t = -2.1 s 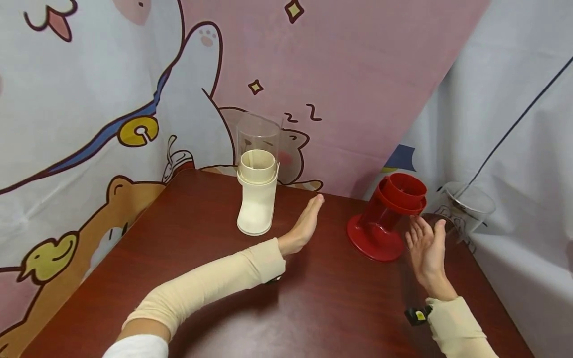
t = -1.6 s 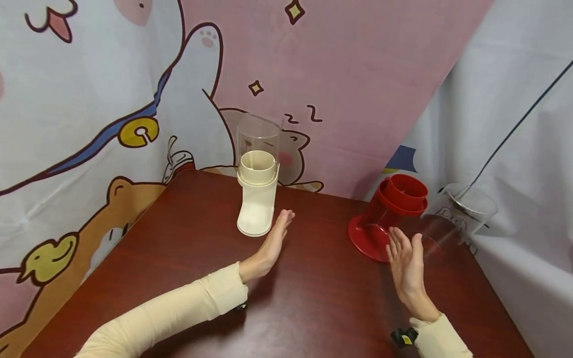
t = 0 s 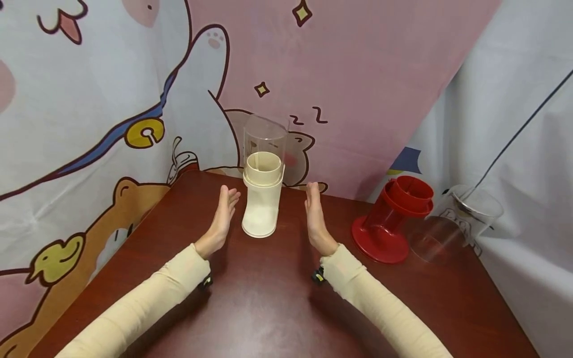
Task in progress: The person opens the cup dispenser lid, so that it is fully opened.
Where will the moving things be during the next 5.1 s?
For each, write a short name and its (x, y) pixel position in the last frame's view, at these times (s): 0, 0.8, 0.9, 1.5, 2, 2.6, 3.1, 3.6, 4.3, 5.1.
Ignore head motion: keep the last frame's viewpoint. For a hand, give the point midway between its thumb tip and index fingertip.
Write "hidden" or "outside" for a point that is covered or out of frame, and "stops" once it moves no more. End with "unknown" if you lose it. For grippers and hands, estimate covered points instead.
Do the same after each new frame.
cream cup dispenser base: (262, 195) (263, 193) (263, 193) (268, 197) (268, 200) (265, 199) (268, 196) (274, 193) (272, 194) (281, 198)
clear plastic dispenser lid: (265, 147) (266, 146) (266, 146) (268, 150) (270, 152) (270, 151) (272, 151) (281, 153) (282, 152) (290, 156)
left hand: (235, 188) (247, 159) (248, 159) (250, 171) (244, 174) (251, 159) (250, 164) (261, 172) (257, 160) (268, 167)
right hand: (321, 184) (295, 158) (294, 158) (298, 156) (299, 161) (298, 171) (304, 161) (316, 154) (307, 160) (314, 170)

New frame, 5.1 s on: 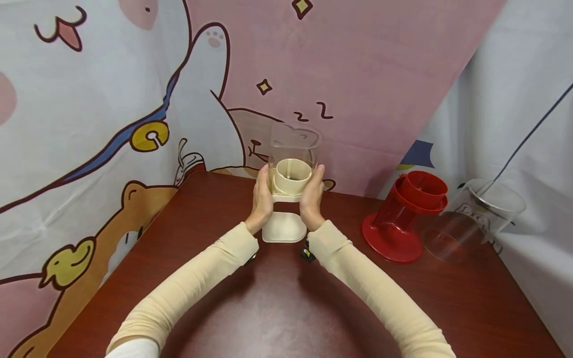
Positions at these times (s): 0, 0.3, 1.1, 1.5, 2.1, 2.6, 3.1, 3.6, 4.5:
cream cup dispenser base: (286, 198) (292, 202) (316, 224) (327, 236) (333, 242) stops
clear plastic dispenser lid: (294, 154) (301, 157) (333, 176) (347, 185) (350, 189) (353, 190) stops
left hand: (272, 167) (278, 170) (303, 188) (314, 198) (319, 202) (327, 222) (332, 229) stops
right hand: (319, 168) (328, 171) (366, 190) (381, 202) (383, 200) (373, 187) (367, 191) (371, 190) (374, 191)

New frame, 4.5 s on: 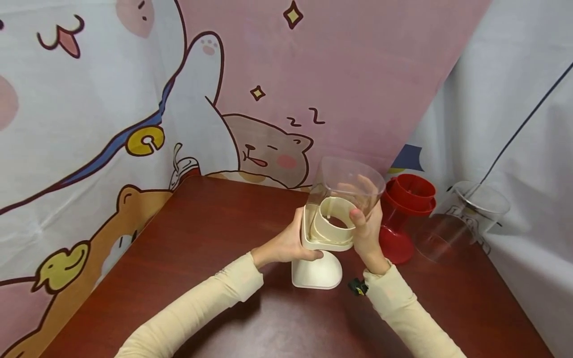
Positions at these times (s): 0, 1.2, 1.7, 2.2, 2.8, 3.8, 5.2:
cream cup dispenser base: (321, 246) (321, 245) (320, 246) (320, 246) (309, 250) (278, 256) (277, 256)
clear plastic dispenser lid: (345, 192) (347, 190) (342, 189) (351, 178) (360, 173) (301, 192) (287, 201)
left hand: (324, 231) (323, 231) (324, 232) (322, 232) (309, 236) (276, 242) (276, 241)
right hand: (362, 192) (361, 192) (366, 185) (385, 170) (390, 163) (324, 185) (311, 200)

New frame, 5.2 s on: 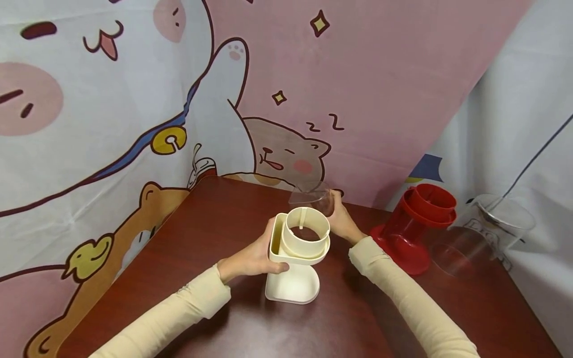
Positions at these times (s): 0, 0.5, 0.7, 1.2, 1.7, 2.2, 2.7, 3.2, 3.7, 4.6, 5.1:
clear plastic dispenser lid: (311, 205) (323, 206) (326, 206) (328, 207) (336, 208) stops
left hand: (294, 244) (294, 244) (294, 244) (294, 244) (294, 243) (293, 239) (271, 243) (274, 229) (274, 210) (267, 214) (267, 217)
right hand: (327, 205) (333, 206) (335, 206) (339, 209) (373, 194) (339, 183) (311, 193) (315, 200) (323, 217) (331, 227) (317, 225)

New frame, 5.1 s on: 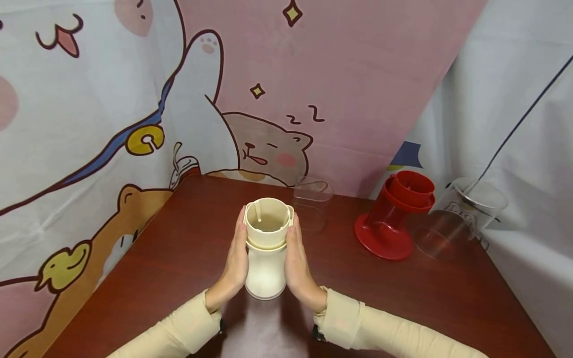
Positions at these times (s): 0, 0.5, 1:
cream cup dispenser base: (267, 252) (254, 234) (245, 216)
left hand: (249, 214) (239, 200) (234, 191)
right hand: (299, 218) (286, 205) (277, 192)

